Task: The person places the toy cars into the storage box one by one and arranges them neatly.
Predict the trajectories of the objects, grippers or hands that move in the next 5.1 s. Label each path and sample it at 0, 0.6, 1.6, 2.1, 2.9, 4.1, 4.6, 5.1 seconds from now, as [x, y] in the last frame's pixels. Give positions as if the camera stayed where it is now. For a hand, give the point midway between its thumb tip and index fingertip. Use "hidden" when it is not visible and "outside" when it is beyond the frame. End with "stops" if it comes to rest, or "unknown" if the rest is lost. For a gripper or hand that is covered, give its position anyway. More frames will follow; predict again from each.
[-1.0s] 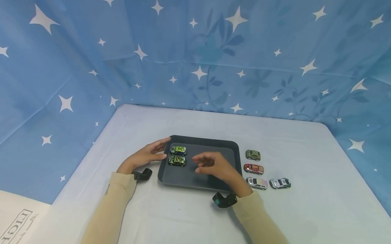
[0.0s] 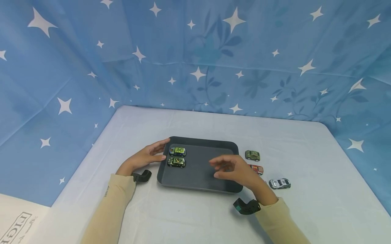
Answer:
right hand: [216, 170] [228, 170] [245, 175] [258, 176] [274, 176] [281, 184] [281, 186] [278, 184]

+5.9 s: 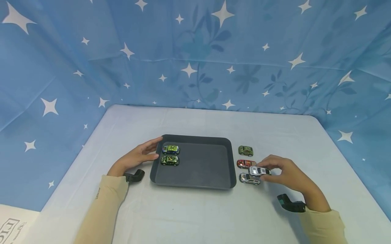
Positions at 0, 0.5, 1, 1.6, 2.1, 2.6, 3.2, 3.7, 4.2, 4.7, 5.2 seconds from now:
silver and black toy car: [260, 171] [251, 169] [245, 168] [236, 169] [226, 169] [220, 169] [211, 170] [203, 173] [198, 174] [192, 174] [187, 173]
right hand: [261, 174] [253, 172] [246, 171] [237, 172] [227, 172] [220, 173] [212, 174] [204, 175] [199, 177] [193, 176] [188, 175]

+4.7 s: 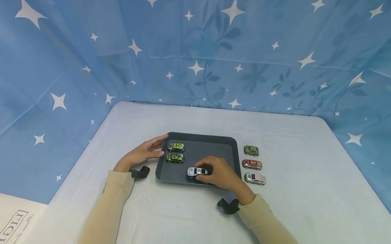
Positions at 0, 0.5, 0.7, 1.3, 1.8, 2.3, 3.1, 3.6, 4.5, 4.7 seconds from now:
silver and black toy car: [198, 172] [193, 171] [191, 171] [188, 170] [184, 169] [179, 169] [174, 168] [171, 168] stops
right hand: [198, 174] [194, 174] [192, 173] [188, 173] [184, 172] [180, 172] [174, 171] [171, 171] [179, 170] [182, 173]

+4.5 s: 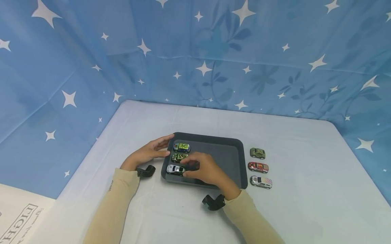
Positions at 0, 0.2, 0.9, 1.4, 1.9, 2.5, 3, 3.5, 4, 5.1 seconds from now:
right hand: [185, 170] [187, 173] [203, 176] [214, 174] [225, 171] [237, 167] [246, 162] [253, 158] [258, 154] [263, 150]

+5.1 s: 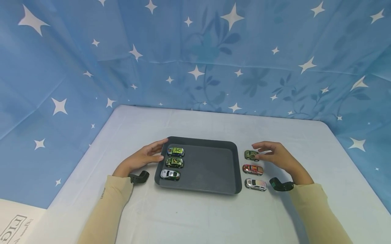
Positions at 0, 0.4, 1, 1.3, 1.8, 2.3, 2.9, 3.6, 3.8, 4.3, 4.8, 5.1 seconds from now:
small olive camouflage toy car: [252, 155] [252, 155] [252, 155] [251, 155] [252, 155] [253, 154] [251, 152] [245, 151] [243, 151] [239, 151] [234, 152] [231, 152]
right hand: [257, 152] [256, 153] [255, 155] [255, 156] [256, 155] [256, 155] [255, 154] [249, 153] [247, 152] [242, 153] [237, 153] [235, 153]

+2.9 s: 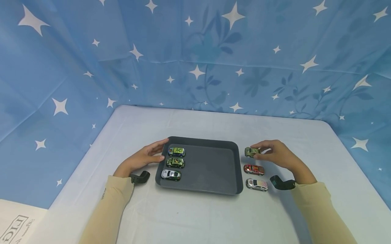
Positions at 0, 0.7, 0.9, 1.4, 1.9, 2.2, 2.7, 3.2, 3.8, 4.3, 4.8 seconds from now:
small olive camouflage toy car: [252, 152] [247, 151] [244, 151] [240, 151] [235, 151] [232, 152] [226, 152] [221, 152] [215, 151] [209, 151] [204, 152]
right hand: [256, 153] [250, 152] [248, 152] [243, 153] [238, 153] [236, 153] [229, 152] [224, 152] [218, 152] [212, 152] [206, 152]

